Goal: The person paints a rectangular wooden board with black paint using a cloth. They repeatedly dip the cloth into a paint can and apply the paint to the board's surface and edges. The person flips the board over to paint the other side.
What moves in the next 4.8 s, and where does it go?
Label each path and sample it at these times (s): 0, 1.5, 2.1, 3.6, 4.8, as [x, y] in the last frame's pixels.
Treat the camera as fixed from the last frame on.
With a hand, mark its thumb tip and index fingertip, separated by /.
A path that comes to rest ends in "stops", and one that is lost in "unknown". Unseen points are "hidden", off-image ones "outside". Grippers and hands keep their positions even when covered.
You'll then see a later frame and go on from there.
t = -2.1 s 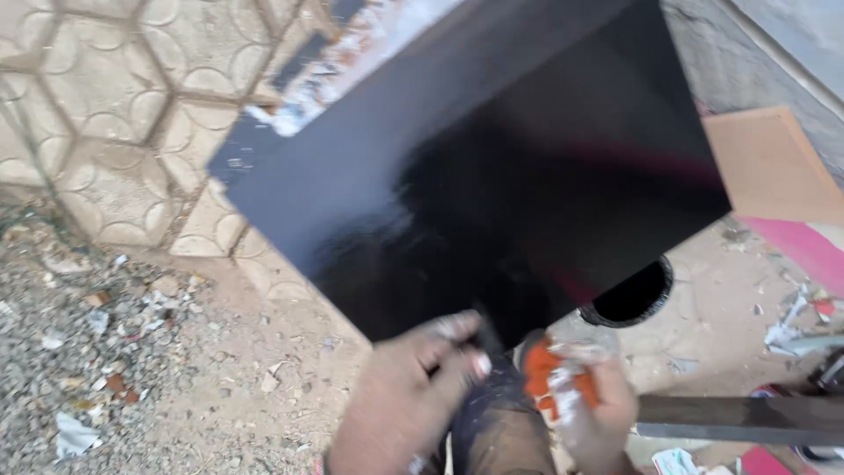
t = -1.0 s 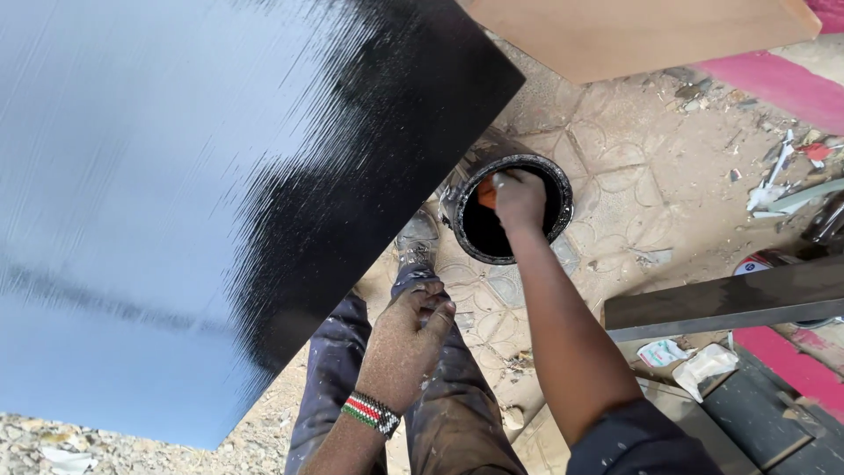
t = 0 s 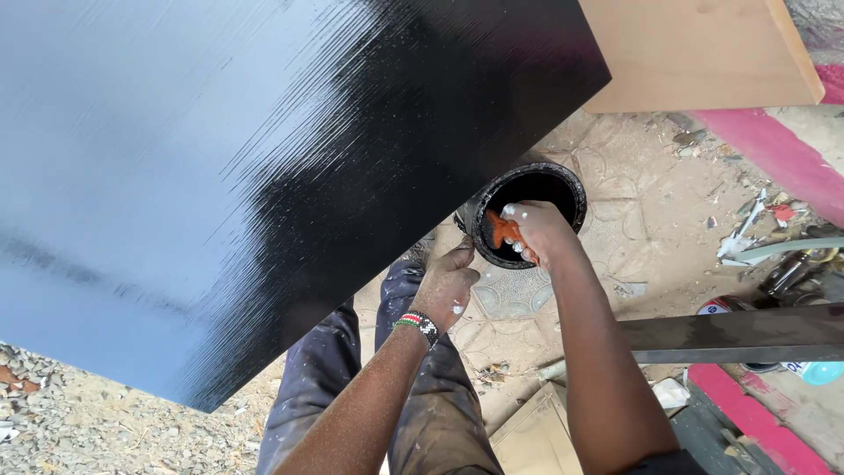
orange cloth paint pad: [505, 231] outside outside outside outside
left hand: [474, 277]/[470, 241] outside outside outside outside
right hand: [511, 211]/[509, 219] outside outside outside outside

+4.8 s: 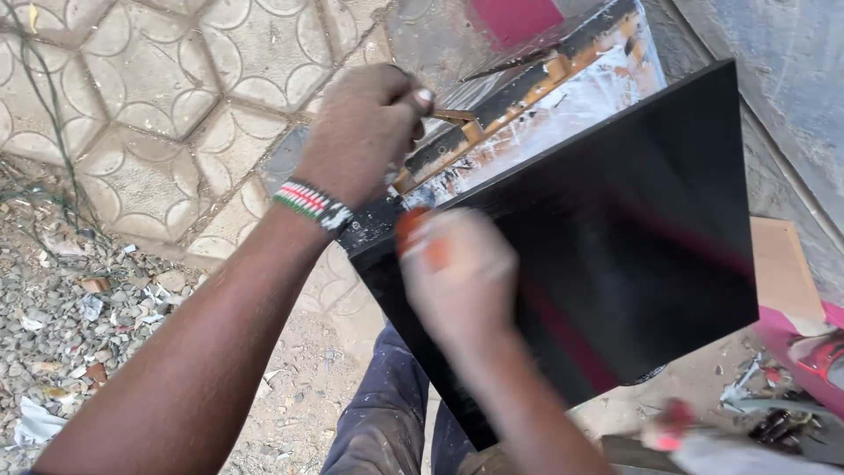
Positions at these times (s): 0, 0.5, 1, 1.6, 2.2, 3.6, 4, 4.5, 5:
orange cloth paint pad: [422, 235] [595, 184] [293, 346] [423, 344] [751, 313] [599, 327] [614, 353] [640, 366] [713, 240]
left hand: [425, 104]/[423, 125] [283, 242]/[305, 235] [188, 337]/[214, 332] [265, 355]/[268, 342] [385, 346]/[388, 329] [597, 408]/[581, 388] [587, 388]/[575, 357] [594, 410]/[598, 388] [588, 318]/[591, 332]
right hand: [425, 237]/[427, 227] [584, 173]/[598, 160] [305, 346]/[306, 327] [423, 352]/[429, 322] [728, 327]/[755, 299] [606, 319]/[600, 319] [622, 344]/[620, 346] [655, 357]/[644, 354] [720, 234]/[719, 201]

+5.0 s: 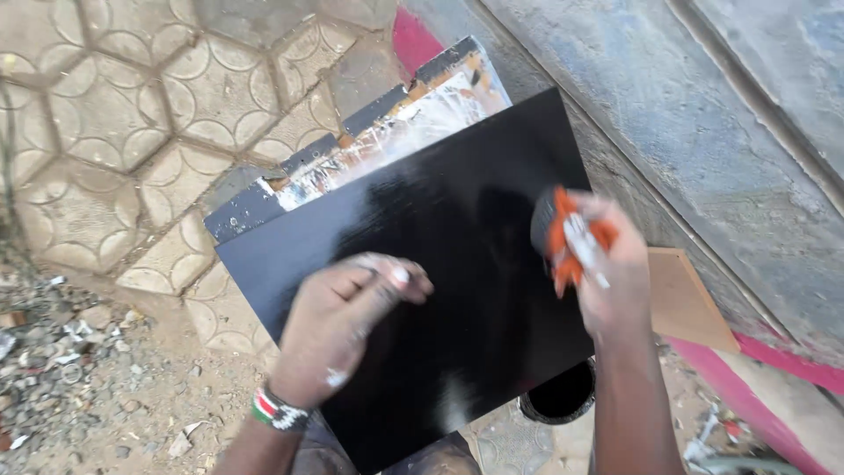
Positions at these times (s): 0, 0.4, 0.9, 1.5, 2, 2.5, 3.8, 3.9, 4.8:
orange cloth paint pad: [567, 235] [451, 168] [627, 97] [237, 247] [458, 133] [212, 314] [633, 240] [649, 220] [547, 232]
glossy black board: [422, 277] [422, 277] [422, 277] [422, 277] [422, 277] [422, 277] [447, 284] [445, 283] [272, 273]
left hand: [410, 277]/[423, 299] [252, 175]/[280, 191] [232, 128]/[260, 146] [109, 132]/[145, 147] [112, 216]/[126, 213] [81, 241]/[104, 234] [268, 344]/[292, 361] [280, 352]/[290, 356] outside/[41, 324]
right hand: [569, 227]/[569, 201] [456, 182]/[455, 168] [627, 99]/[632, 90] [245, 251]/[244, 249] [454, 131]/[460, 114] [218, 312]/[231, 300] [622, 257]/[627, 249] [637, 224]/[640, 231] [553, 238]/[531, 217]

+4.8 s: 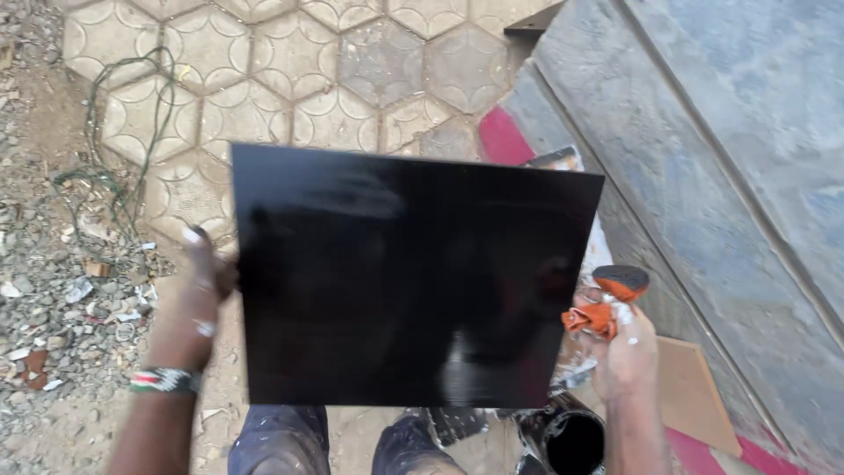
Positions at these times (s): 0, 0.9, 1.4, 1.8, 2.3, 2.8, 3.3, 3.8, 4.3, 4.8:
orange cloth paint pad: [609, 300] [450, 165] [467, 187] [451, 192] [451, 179] [451, 184] [448, 87] outside outside outside
glossy black board: [409, 280] [332, 25] [432, 45] [463, 68] [480, 76] [488, 86] [488, 62] stops
board with black face and black-bordered tan face: [534, 21] [534, 21] [534, 21] [534, 21] [534, 21] [534, 21] [534, 21] [534, 21] [597, 26] outside
left hand: [193, 229]/[237, 276] outside outside outside outside [481, 1]/[500, 10] outside/[454, 4] outside [548, 8]/[542, 22] outside
right hand: [614, 304]/[597, 286] [450, 166]/[443, 158] [470, 190]/[463, 179] [450, 192]/[449, 187] [450, 177]/[447, 174] [449, 182]/[445, 180] [453, 93]/[454, 89] outside/[605, 5] outside outside

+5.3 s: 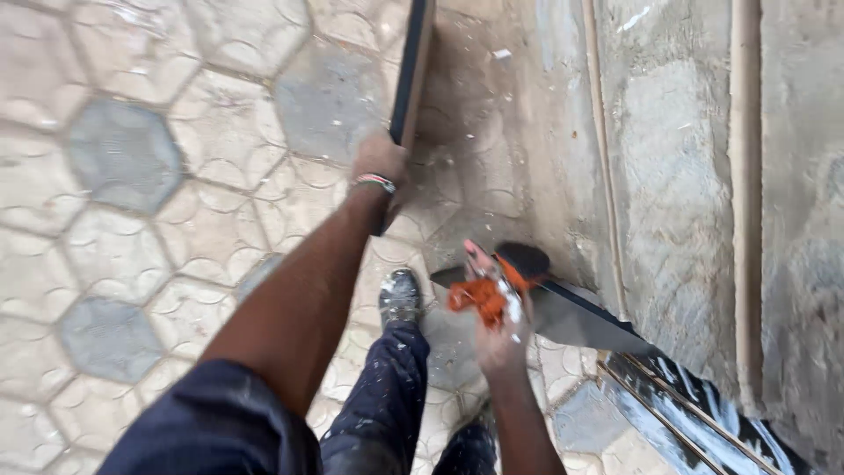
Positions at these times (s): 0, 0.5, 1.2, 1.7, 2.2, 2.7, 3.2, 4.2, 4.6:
orange cloth paint pad: [498, 284] outside outside outside outside outside outside outside outside
board with black face and black-bordered tan face: [409, 92] [419, 251] outside outside outside outside outside outside outside
left hand: [403, 156]/[400, 151] outside outside outside outside outside outside outside outside
right hand: [513, 286]/[488, 256] outside outside outside outside outside outside outside outside

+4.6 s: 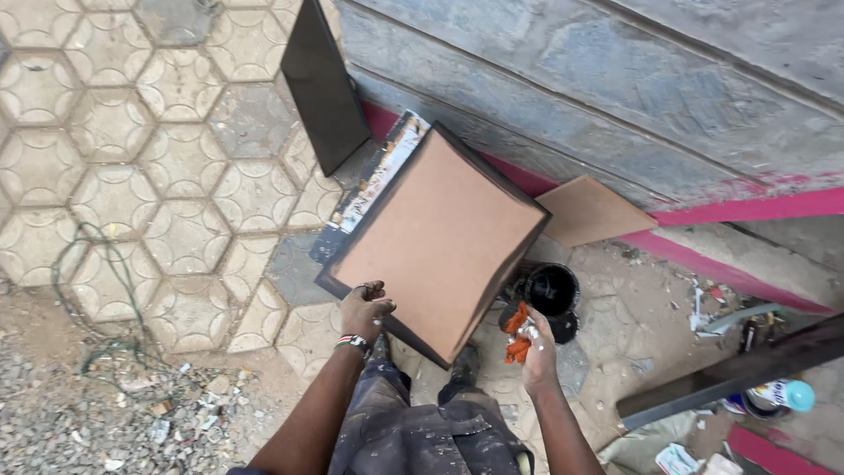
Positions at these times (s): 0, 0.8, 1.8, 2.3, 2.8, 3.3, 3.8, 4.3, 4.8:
orange cloth paint pad: [518, 331] [583, 329] [512, 179] [494, 164] [426, 114] [521, 197] [419, 97] [535, 202] [547, 213]
left hand: [390, 310]/[394, 300] [546, 330]/[555, 354] [464, 204]/[459, 235] [460, 202]/[460, 242] [457, 197]/[458, 239] stops
right hand: [523, 332]/[523, 307] [582, 319]/[577, 316] [510, 184]/[510, 177] [486, 165]/[488, 165] [434, 109]/[435, 111] [523, 197]/[525, 196] [422, 108]/[420, 101] [544, 202]/[541, 202] unknown

